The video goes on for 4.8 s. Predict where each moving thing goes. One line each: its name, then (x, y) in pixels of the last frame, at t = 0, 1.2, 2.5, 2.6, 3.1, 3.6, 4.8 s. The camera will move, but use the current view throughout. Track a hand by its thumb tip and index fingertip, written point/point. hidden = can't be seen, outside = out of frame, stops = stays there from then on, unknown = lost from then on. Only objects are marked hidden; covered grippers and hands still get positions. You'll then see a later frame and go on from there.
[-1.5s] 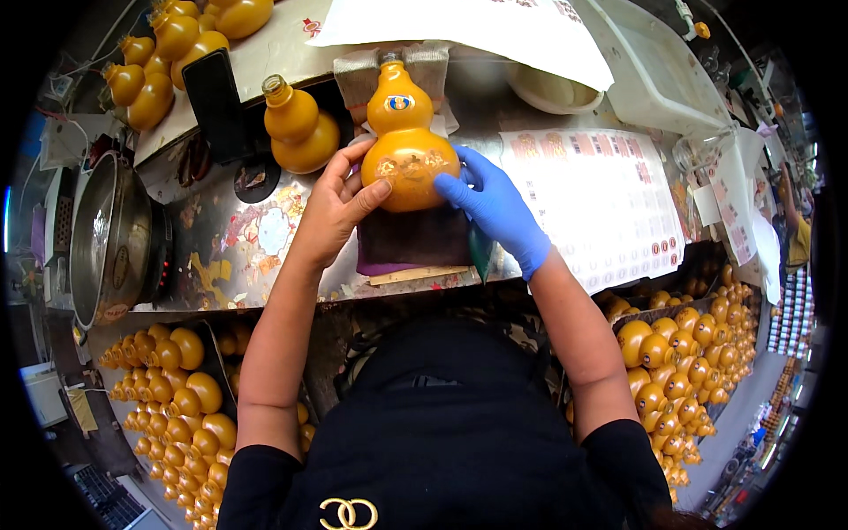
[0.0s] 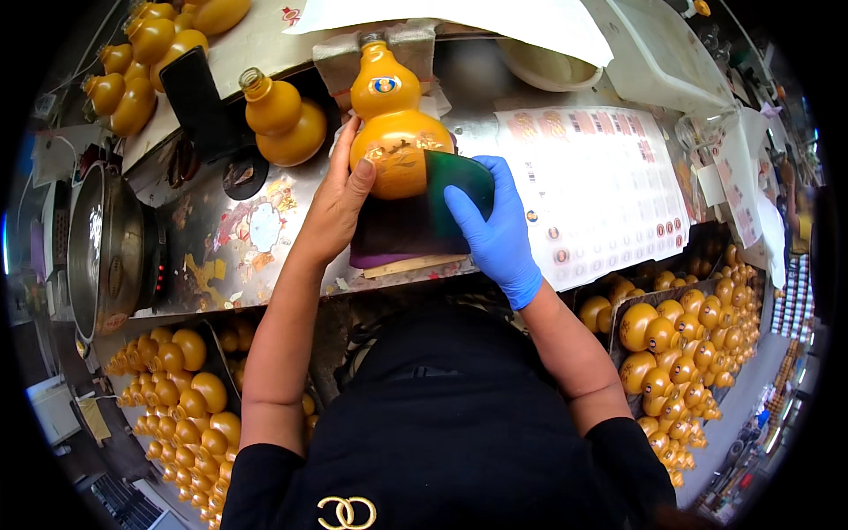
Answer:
green plastic squeegee: (457, 185) (508, 196) (480, 203) (480, 203) (477, 201) (477, 196) (482, 216)
left hand: (370, 159)/(357, 120) (394, 158)/(366, 112) (412, 155)/(372, 115) (410, 150)/(369, 113) (399, 128)/(373, 112) (362, 141)/(375, 130) (359, 168)/(359, 136)
right hand: (448, 194)/(465, 167) (482, 127)/(465, 136) (420, 142)/(420, 139) (419, 142)/(421, 141) (423, 132)/(417, 143) (426, 127)/(416, 143) (428, 151)/(417, 141)

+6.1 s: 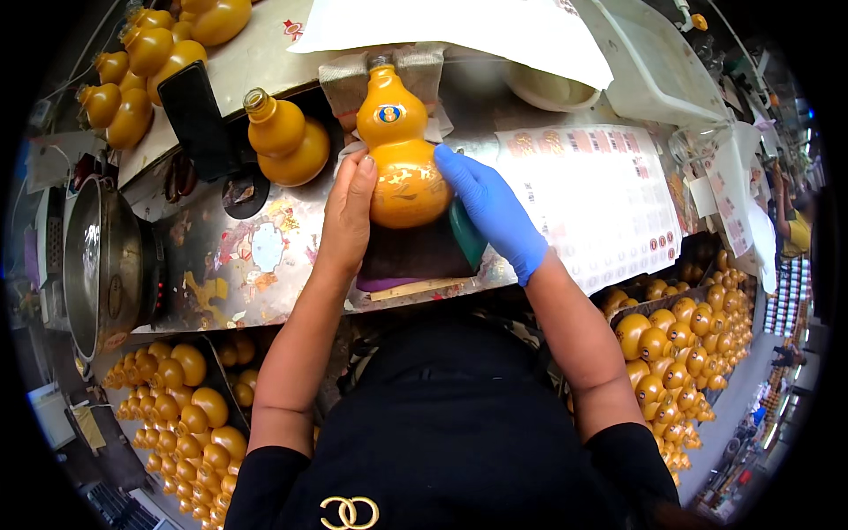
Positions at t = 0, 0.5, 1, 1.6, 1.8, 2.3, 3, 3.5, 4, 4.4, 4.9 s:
green plastic squeegee: (465, 235) (501, 164) (467, 178) (451, 158) (455, 145) (414, 141) (392, 199) (445, 148) (456, 184) (470, 179) (433, 113)
left hand: (361, 157)/(383, 145) (332, 154)/(346, 134) (354, 155)/(366, 134) (380, 144)/(371, 124) (370, 143)/(373, 127) (363, 134)/(377, 126) (367, 138)/(371, 125) (360, 146)/(368, 124) (361, 161)/(359, 129) (349, 156)/(357, 126) (342, 141)/(371, 131)
right hand: (441, 155)/(427, 159) (522, 153)/(494, 139) (459, 186)/(475, 170) (455, 159)/(456, 132) (456, 145)/(458, 118) (415, 153)/(398, 115) (428, 219)/(382, 209) (454, 147)/(455, 123) (447, 196)/(476, 160) (465, 188)/(488, 165) (437, 115)/(438, 92)

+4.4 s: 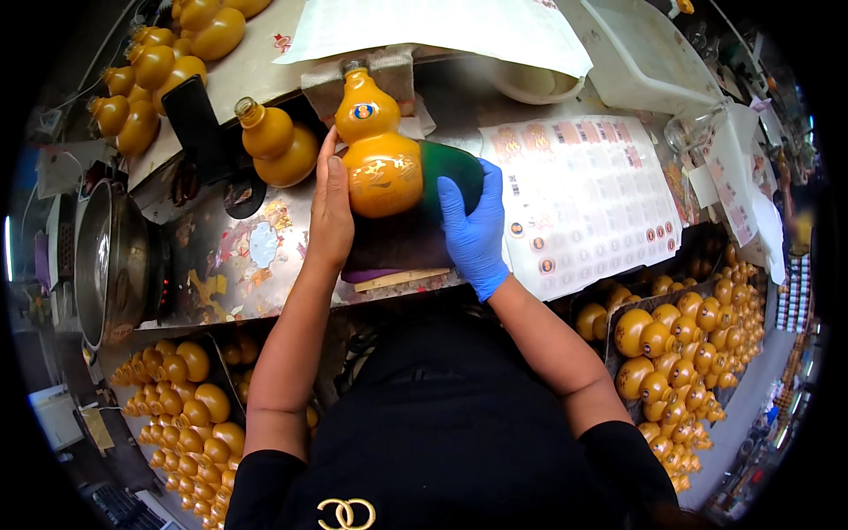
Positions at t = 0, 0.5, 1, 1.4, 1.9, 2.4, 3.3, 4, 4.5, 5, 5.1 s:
orange gourd-shaped bottle with blue emblem: (376, 148) (383, 151) (401, 170) (444, 242) (725, 220) (637, 448) hidden hidden hidden hidden hidden
green plastic squeegee: (448, 174) (404, 111) (482, 164) (483, 274) (743, 267) (647, 480) (593, 355) (555, 283) (526, 303) (487, 315) (488, 314)
plain orange gourd-shaped bottle: hidden hidden outside outside outside outside outside outside (147, 12) (85, 256) (95, 261)
left hand: (331, 155)/(343, 129) (327, 143)/(357, 133) (353, 142)/(372, 131) (321, 170)/(338, 124) (335, 165)/(350, 136) (559, 211)/(576, 175) outside outside unknown
right hand: (442, 182)/(467, 159) (406, 112)/(409, 92) (405, 89)/(403, 79) (464, 192)/(483, 173) (766, 214)/(765, 231) (676, 442)/(674, 449) (624, 296)/(621, 282) (559, 229)/(546, 221) (517, 239)/(503, 238) (463, 244)/(450, 241) (466, 246)/(452, 242)

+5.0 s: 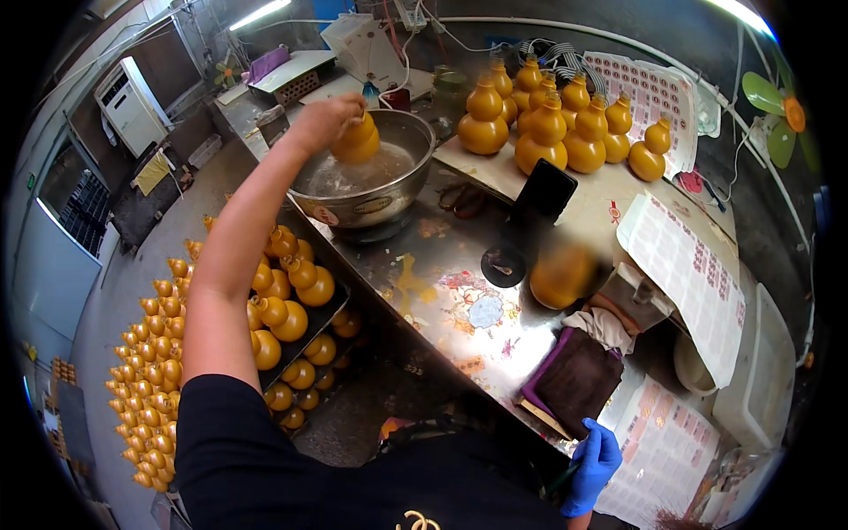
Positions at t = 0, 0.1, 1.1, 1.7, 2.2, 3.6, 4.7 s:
green plastic squeegee: (562, 478) (562, 479) (557, 481) (576, 445) (585, 431) (617, 509) hidden
plain orange gourd-shaped bottle: (354, 135) (350, 147) (334, 138) (583, 350) (597, 343) (590, 328) (598, 334)
left hand: (356, 120)/(356, 115) (355, 139)/(356, 136) (319, 94)/(308, 95) (621, 282)/(619, 275) (570, 388)/(599, 327) (574, 366)/(613, 338) (579, 376)/(603, 316)
right hand: (593, 430)/(588, 422) (593, 432)/(587, 424) (582, 437)/(580, 426) (571, 399)/(634, 348) (603, 382)/(632, 355) (658, 479)/(672, 471) (616, 521)/(615, 516)

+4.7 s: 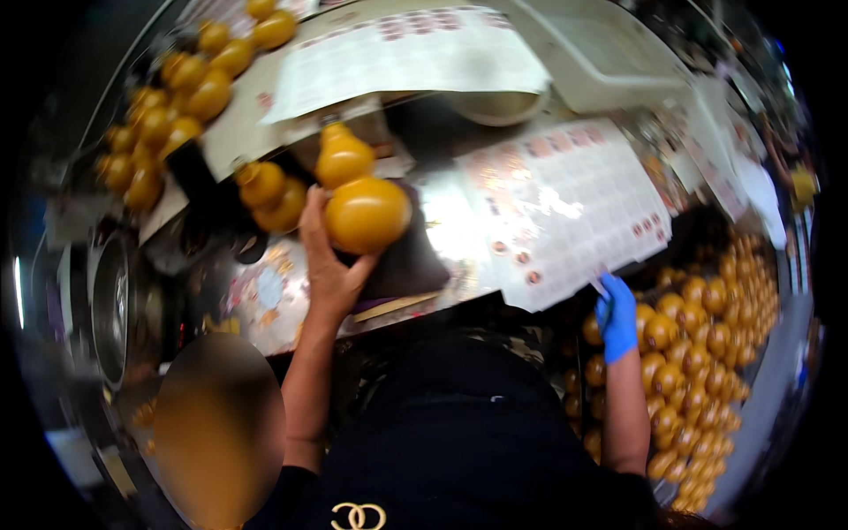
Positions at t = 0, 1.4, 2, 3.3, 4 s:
green plastic squeegee: hidden (450, 271) (444, 278) (448, 280) (444, 218)
small decal with barcode: (599, 286) (370, 220) stops
left hand: (375, 247)/(315, 193) (358, 235)/(333, 192) (348, 216)/(336, 188) (358, 236)/(334, 194) (355, 234)/(332, 193)
right hand: (605, 273)/(600, 270) (385, 211)/(394, 184) (377, 217)/(386, 192) (384, 227)/(392, 193) (461, 195)/(438, 194)

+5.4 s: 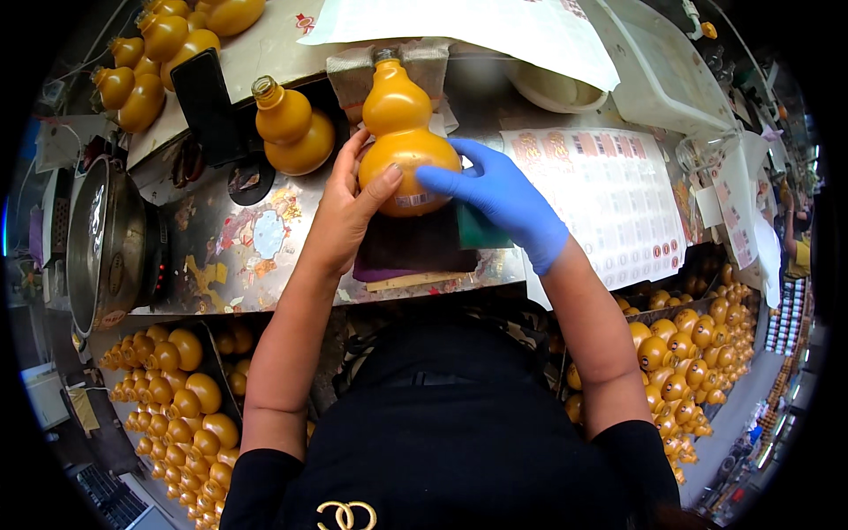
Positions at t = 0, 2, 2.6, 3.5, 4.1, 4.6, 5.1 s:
green plastic squeegee: (481, 228) (467, 157) (471, 222) (494, 199) (480, 208) (422, 153) (421, 112)
left hand: (399, 168)/(375, 131) (400, 182)/(349, 124) (394, 158)/(377, 123) (366, 170)/(357, 133) (364, 161)/(362, 124) (355, 159)/(368, 129) (403, 151)/(368, 112)
right hand: (428, 171)/(426, 155) (474, 148)/(471, 114) (431, 159)/(429, 153) (495, 165)/(481, 159) (465, 206)/(473, 185) (422, 163)/(416, 129) (422, 116)/(420, 82)

